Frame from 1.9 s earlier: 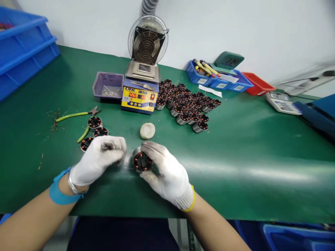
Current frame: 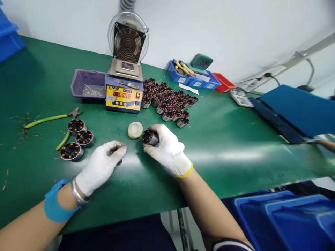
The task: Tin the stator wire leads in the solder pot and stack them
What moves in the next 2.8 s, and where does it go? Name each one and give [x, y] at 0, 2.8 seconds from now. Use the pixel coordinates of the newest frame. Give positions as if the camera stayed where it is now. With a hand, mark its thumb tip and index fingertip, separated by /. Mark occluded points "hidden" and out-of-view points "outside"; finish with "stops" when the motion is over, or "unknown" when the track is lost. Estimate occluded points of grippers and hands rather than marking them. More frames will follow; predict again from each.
copper-wound motor stator: [150, 138] [132, 79]
left hand: [130, 145]/[127, 151] [134, 158]/[131, 154]
right hand: [147, 146]/[148, 130] [125, 78]/[127, 65]

